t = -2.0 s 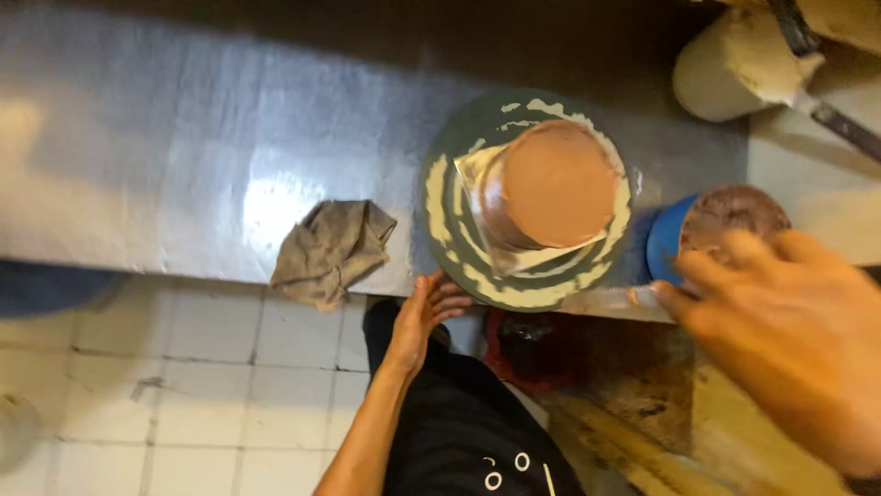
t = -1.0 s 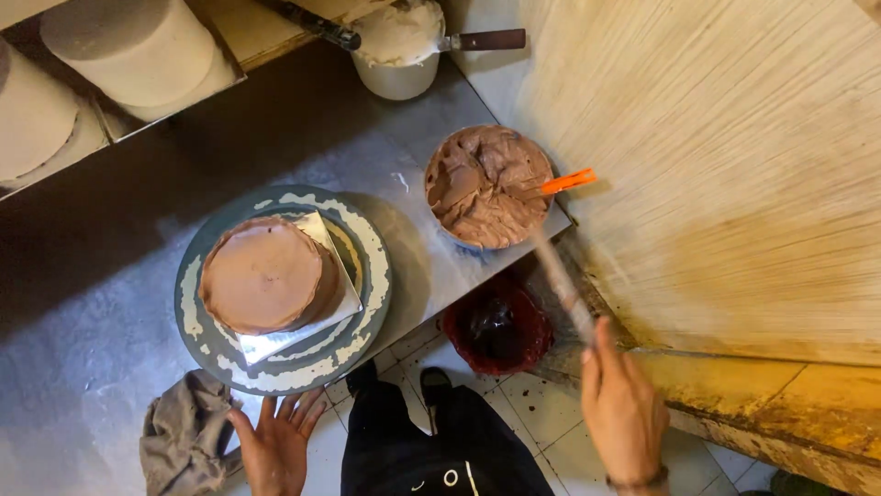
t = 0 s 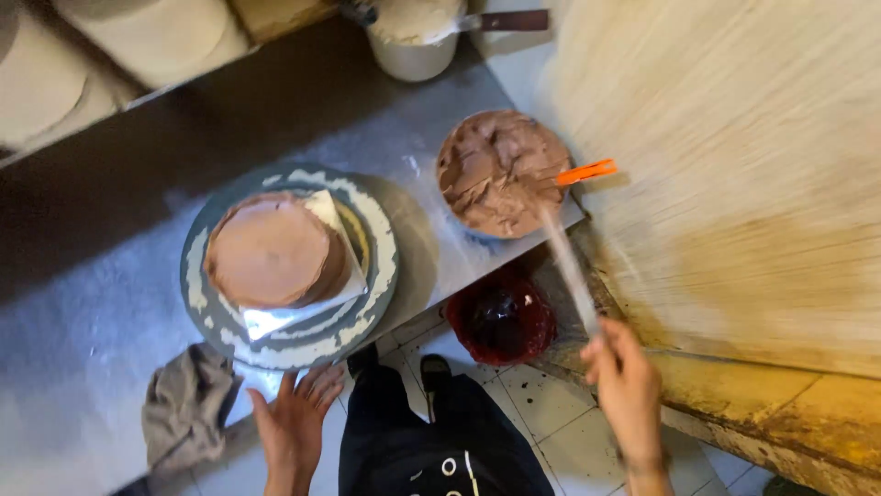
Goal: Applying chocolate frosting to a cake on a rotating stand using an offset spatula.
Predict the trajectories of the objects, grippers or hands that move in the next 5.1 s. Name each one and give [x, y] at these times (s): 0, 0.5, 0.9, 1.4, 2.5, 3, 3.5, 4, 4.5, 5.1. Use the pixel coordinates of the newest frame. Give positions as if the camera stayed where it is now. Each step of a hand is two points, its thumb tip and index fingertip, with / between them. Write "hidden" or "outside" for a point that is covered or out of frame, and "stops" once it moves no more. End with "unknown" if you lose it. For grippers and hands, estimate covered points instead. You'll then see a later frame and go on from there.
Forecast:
green cake turntable with worn paint: [289, 267] [289, 259] [309, 262] [298, 269] [306, 270] [307, 269] [308, 272] [306, 276] [305, 275] [291, 267]
chocolate frosted cake on a square silver board: [277, 254] [277, 248] [295, 252] [284, 261] [291, 259] [293, 260] [292, 265] [285, 271] [285, 266] [278, 253]
long serrated frosting knife with black handle: [581, 296] [554, 301] [515, 338] [421, 317] [417, 307] [418, 306] [420, 306] [421, 305] [423, 301] [549, 296]
left hand: [244, 389]/[304, 359] [276, 371]/[305, 346] [250, 359]/[269, 341] [264, 373]/[296, 347] [246, 378]/[254, 349] [265, 381]/[265, 352] [298, 385]/[291, 362] [260, 395]/[258, 366] [264, 395]/[263, 368] [268, 393]/[265, 360]
right hand: [594, 337]/[587, 320] [559, 333]/[560, 344] [545, 371]/[545, 357] [455, 324]/[454, 313] [446, 311]/[444, 300] [448, 312]/[446, 302] [449, 311]/[449, 302] [449, 311]/[448, 303] [451, 306]/[450, 300] [575, 324]/[570, 318]

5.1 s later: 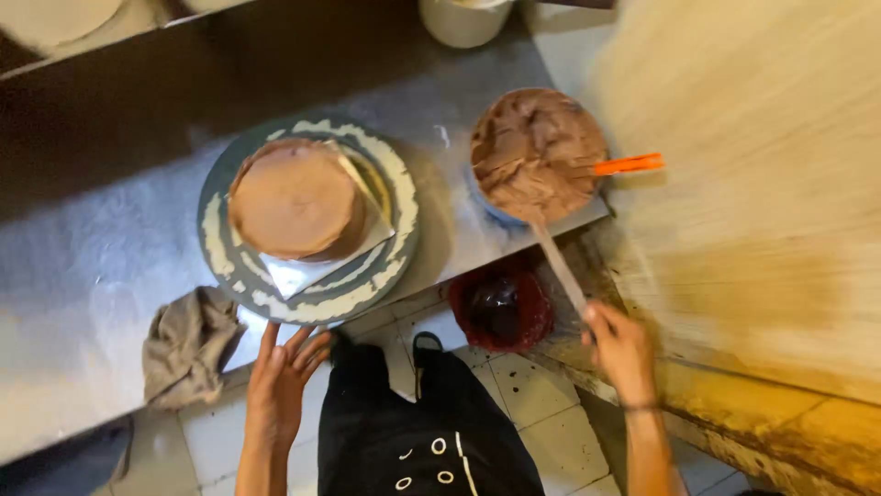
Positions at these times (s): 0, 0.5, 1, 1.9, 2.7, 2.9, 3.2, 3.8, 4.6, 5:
green cake turntable with worn paint: [308, 220] [308, 220] [308, 220] [332, 223] stops
chocolate frosted cake on a square silver board: [297, 203] [297, 203] [297, 203] [318, 210] stops
long serrated frosting knife with black handle: [569, 282] [528, 263] [553, 277] [446, 256] [433, 308] [429, 310] [422, 312] [423, 315] [418, 322] [412, 323]
left hand: [279, 348]/[276, 317] [276, 348]/[279, 317] [271, 336]/[290, 315] [259, 279]/[266, 262] [288, 300]/[304, 296] [314, 310]/[329, 313] [298, 297]/[314, 300] [333, 311]/[346, 311] [327, 307]/[341, 307] [325, 305]/[336, 302]
right hand: [592, 312]/[587, 307] [545, 283]/[546, 275] [567, 345]/[566, 297] [465, 290]/[469, 267] [454, 340]/[458, 319] [450, 344]/[454, 322] [446, 346]/[448, 324] [445, 350]/[448, 329] [438, 355]/[441, 333] [432, 355]/[435, 333]

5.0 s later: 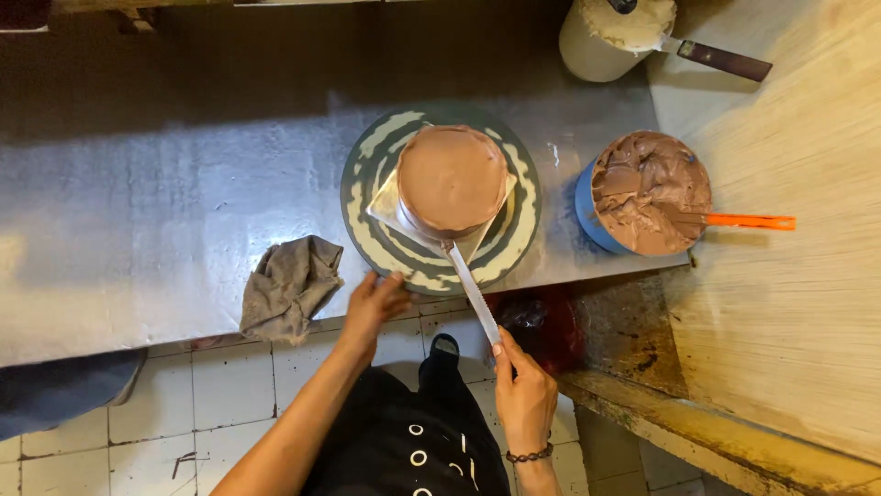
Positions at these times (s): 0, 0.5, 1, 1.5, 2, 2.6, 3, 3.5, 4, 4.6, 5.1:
green cake turntable with worn paint: [440, 198] [439, 200] [442, 207] [437, 209] [434, 212] [435, 214] [435, 215] [419, 208] [413, 205] [438, 215] [436, 219]
chocolate frosted cake on a square silver board: [450, 183] [447, 183] [449, 192] [447, 200] [442, 201] [441, 203] [441, 206] [424, 199] [418, 194] [442, 202] [441, 206]
long serrated frosting knife with black handle: [483, 313] [648, 302] [588, 324] [533, 243] [521, 236] [496, 234] [472, 269] [580, 283] [607, 304] [537, 255] [497, 235]
left hand: [400, 277]/[404, 277] [405, 286]/[410, 286] [377, 271]/[377, 266] [371, 269]/[381, 268] [350, 241]/[350, 223] [350, 240]/[349, 222] [346, 241]/[345, 224] [311, 247]/[333, 248] [342, 259]/[360, 261] [356, 255]/[362, 244] [355, 254]/[366, 245]
right hand: [498, 346]/[502, 328] [617, 346]/[639, 314] [589, 396]/[599, 355] [528, 317]/[539, 272] [523, 308]/[529, 264] [502, 309]/[504, 261] [500, 330]/[506, 286] [574, 317]/[592, 292] [593, 379]/[609, 338] [534, 325]/[544, 285] [497, 305]/[505, 263]

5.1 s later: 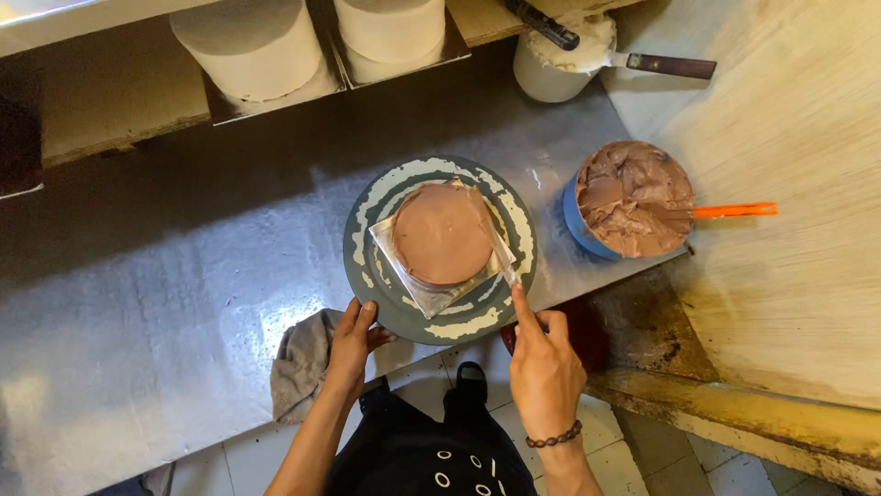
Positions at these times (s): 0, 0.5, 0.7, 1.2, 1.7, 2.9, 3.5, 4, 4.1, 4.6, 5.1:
green cake turntable with worn paint: [439, 251] [439, 249] [431, 247] [419, 244] [443, 249] [442, 246] [427, 245] [424, 247] [442, 247] stops
chocolate frosted cake on a square silver board: [442, 237] [442, 236] [432, 236] [420, 232] [447, 234] [445, 229] [429, 231] [426, 232] [444, 234] stops
long serrated frosting knife with black handle: [504, 262] [534, 316] [629, 324] [618, 264] [621, 321] [491, 283] [624, 257] [619, 330] [618, 315] [535, 270] [508, 271]
left hand: [371, 303]/[378, 291] [353, 307]/[359, 293] [336, 315]/[347, 303] [343, 309]/[367, 303] [356, 286]/[363, 275] [369, 301]/[371, 285] [362, 315]/[376, 307] [362, 300]/[359, 293] [353, 287]/[346, 273] [372, 301]/[363, 277] [373, 302]/[361, 279]
right hand: [519, 329]/[518, 287] [565, 366]/[556, 328] [614, 350]/[622, 328] [609, 327]/[619, 288] [619, 396]/[628, 352] [514, 349]/[510, 306] [599, 308]/[617, 277] [621, 404]/[627, 359] [617, 392]/[625, 349] [545, 340]/[547, 297] [521, 345]/[521, 300]

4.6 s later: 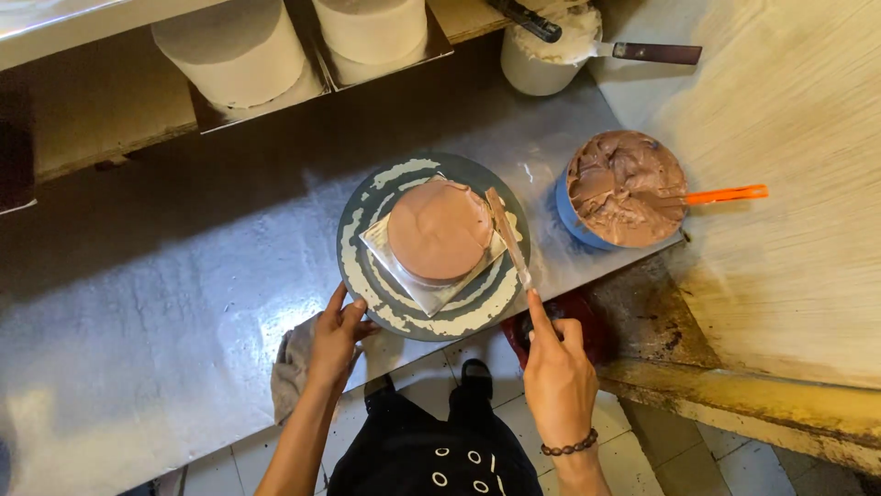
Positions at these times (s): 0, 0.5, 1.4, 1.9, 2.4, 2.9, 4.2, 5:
long serrated frosting knife with black handle: [520, 265] [492, 267] [622, 243] [628, 330] [511, 270] [483, 267] [564, 333] [530, 275]
gray-brown wiping cloth: [293, 365] [293, 365] [293, 365] [293, 365] [293, 365] [293, 365] [327, 354] [440, 395]
left hand: [362, 302]/[353, 279] [362, 304]/[351, 281] [352, 308]/[364, 299] [340, 284]/[342, 271] [358, 300]/[358, 283] [359, 301]/[359, 284] [333, 374]/[329, 360] [399, 375]/[419, 363]
right hand: [533, 335]/[533, 292] [508, 341]/[507, 295] [605, 298]/[620, 263] [620, 402]/[633, 358] [527, 340]/[526, 297] [499, 338]/[498, 293] [573, 393]/[577, 354] [500, 396]/[493, 393]

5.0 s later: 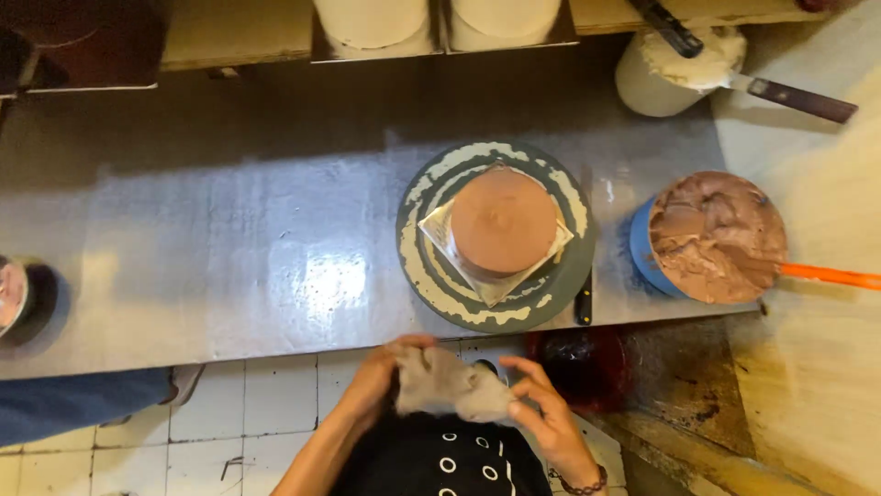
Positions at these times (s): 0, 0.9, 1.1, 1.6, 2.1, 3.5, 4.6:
green cake turntable with worn paint: [496, 237] [477, 236] [480, 234] [484, 230] [489, 237] [482, 234] [499, 236]
gray-brown wiping cloth: [452, 386] [511, 287] [487, 287] [517, 278] [461, 285] [481, 284] [331, 276]
left hand: [416, 354]/[437, 349] [424, 277]/[399, 254] [444, 289]/[424, 273] [427, 276]/[432, 283] [453, 305]/[464, 306] [441, 293]/[442, 288] [427, 279]/[427, 271]
right hand: [510, 406]/[503, 401] [508, 300]/[510, 275] [482, 306]/[487, 279] [508, 302]/[515, 272] [457, 316]/[462, 279] [476, 311]/[481, 277] [565, 337]/[570, 320]

